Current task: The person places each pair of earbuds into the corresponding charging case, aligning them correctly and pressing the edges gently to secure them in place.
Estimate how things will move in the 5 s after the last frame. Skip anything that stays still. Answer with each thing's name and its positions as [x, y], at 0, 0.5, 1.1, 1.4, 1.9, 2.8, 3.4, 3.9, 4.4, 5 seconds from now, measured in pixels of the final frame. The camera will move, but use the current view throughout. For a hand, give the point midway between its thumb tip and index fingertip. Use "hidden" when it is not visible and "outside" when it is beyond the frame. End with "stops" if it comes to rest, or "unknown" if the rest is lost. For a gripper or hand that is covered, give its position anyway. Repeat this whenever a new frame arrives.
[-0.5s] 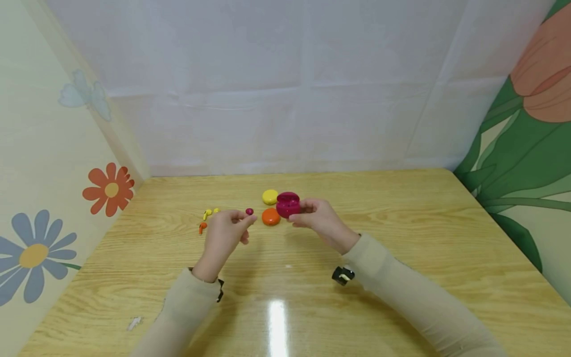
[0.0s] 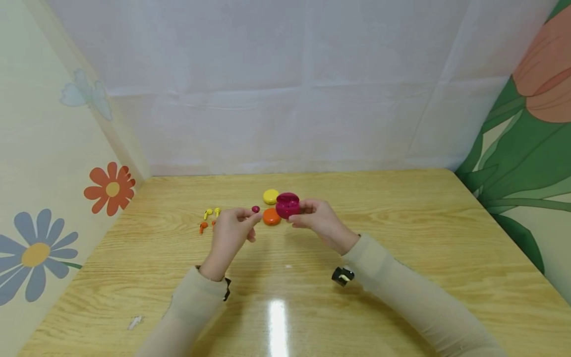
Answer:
magenta earbud: [255, 209] [261, 205] [264, 201] [267, 200] [272, 197] [279, 202] [282, 204] [282, 206] [282, 206] hidden
left hand: [264, 219] [271, 215] [275, 209] [278, 208] [282, 205] [288, 208] [279, 202] [282, 201] stops

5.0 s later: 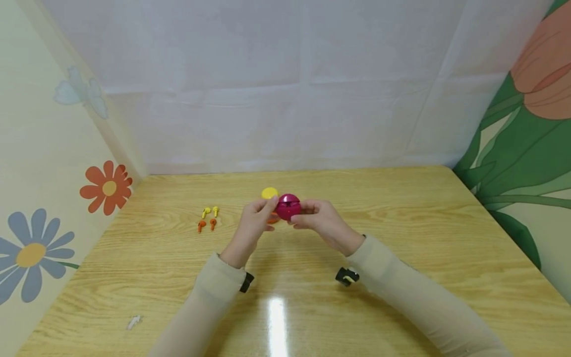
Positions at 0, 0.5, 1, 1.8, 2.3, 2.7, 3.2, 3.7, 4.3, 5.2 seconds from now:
magenta charging case: [288, 206] [293, 206] [298, 210] [310, 218] [317, 222] [319, 224] [323, 226] [324, 229] stops
left hand: [284, 202] [288, 203] [295, 209] [310, 220] [318, 224] [320, 226] [324, 231] [323, 233] [323, 233] [316, 237]
right hand: [294, 216] [298, 214] [307, 209] [321, 219] [327, 223] [330, 225] [333, 228] stops

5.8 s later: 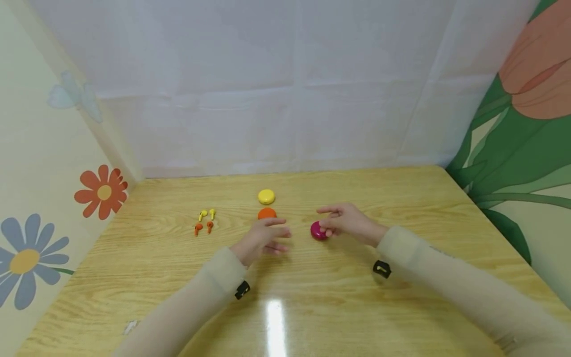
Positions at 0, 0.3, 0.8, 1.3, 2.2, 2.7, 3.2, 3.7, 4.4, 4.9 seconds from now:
orange charging case: [267, 214] [267, 214] [267, 214] [267, 214] [267, 214] [267, 214] [266, 216] [266, 216] [264, 203] [269, 200]
left hand: [291, 226] [281, 222] [268, 218] [263, 218] [260, 219] [262, 217] [263, 218] [262, 218] [260, 205] [267, 203]
right hand: [324, 219] [317, 213] [301, 210] [293, 210] [282, 215] [278, 215] [277, 216] [275, 217] [271, 202] [277, 199]

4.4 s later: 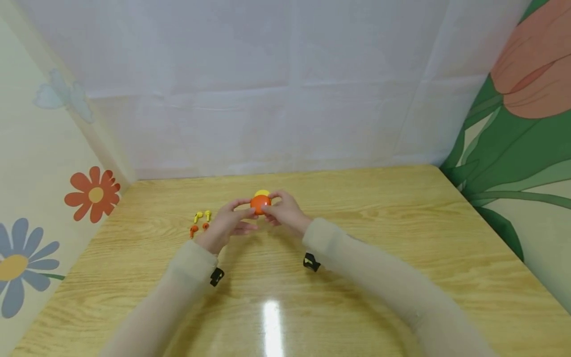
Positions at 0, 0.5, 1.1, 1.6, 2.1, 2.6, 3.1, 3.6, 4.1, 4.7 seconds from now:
orange charging case: [260, 204] [266, 201] [275, 204] [280, 203] stops
left hand: [256, 206] [263, 204] [273, 200] [278, 198] [282, 198] [285, 200] [285, 199] [285, 197] [282, 196] [272, 203]
right hand: [267, 203] [274, 200] [282, 202] [285, 208] [287, 211] stops

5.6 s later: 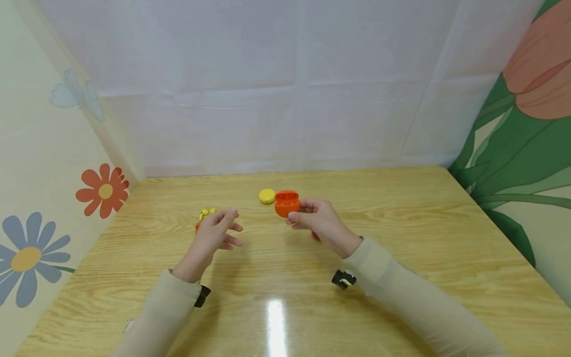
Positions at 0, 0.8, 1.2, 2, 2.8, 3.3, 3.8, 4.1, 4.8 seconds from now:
left hand: [240, 212] [213, 219] [203, 223] [195, 230] [198, 231] stops

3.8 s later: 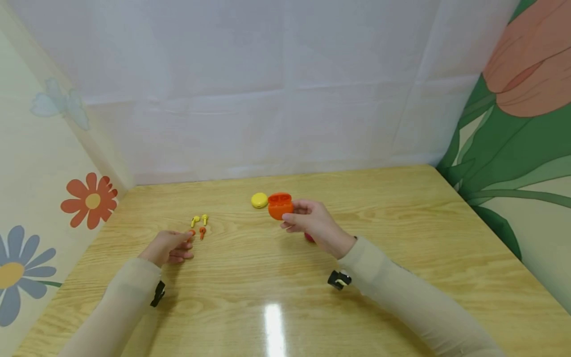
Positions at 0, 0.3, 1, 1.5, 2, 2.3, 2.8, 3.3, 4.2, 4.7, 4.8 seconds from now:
orange earbud: [192, 233] [191, 233] [189, 232] [193, 227] [209, 220] [219, 216] [232, 213] [244, 211] [253, 210] [260, 210] [261, 209]
left hand: [192, 239] [193, 240] [193, 241] [195, 236] [212, 228] [222, 223] [235, 220] [248, 219] [258, 218] [265, 217] [266, 217]

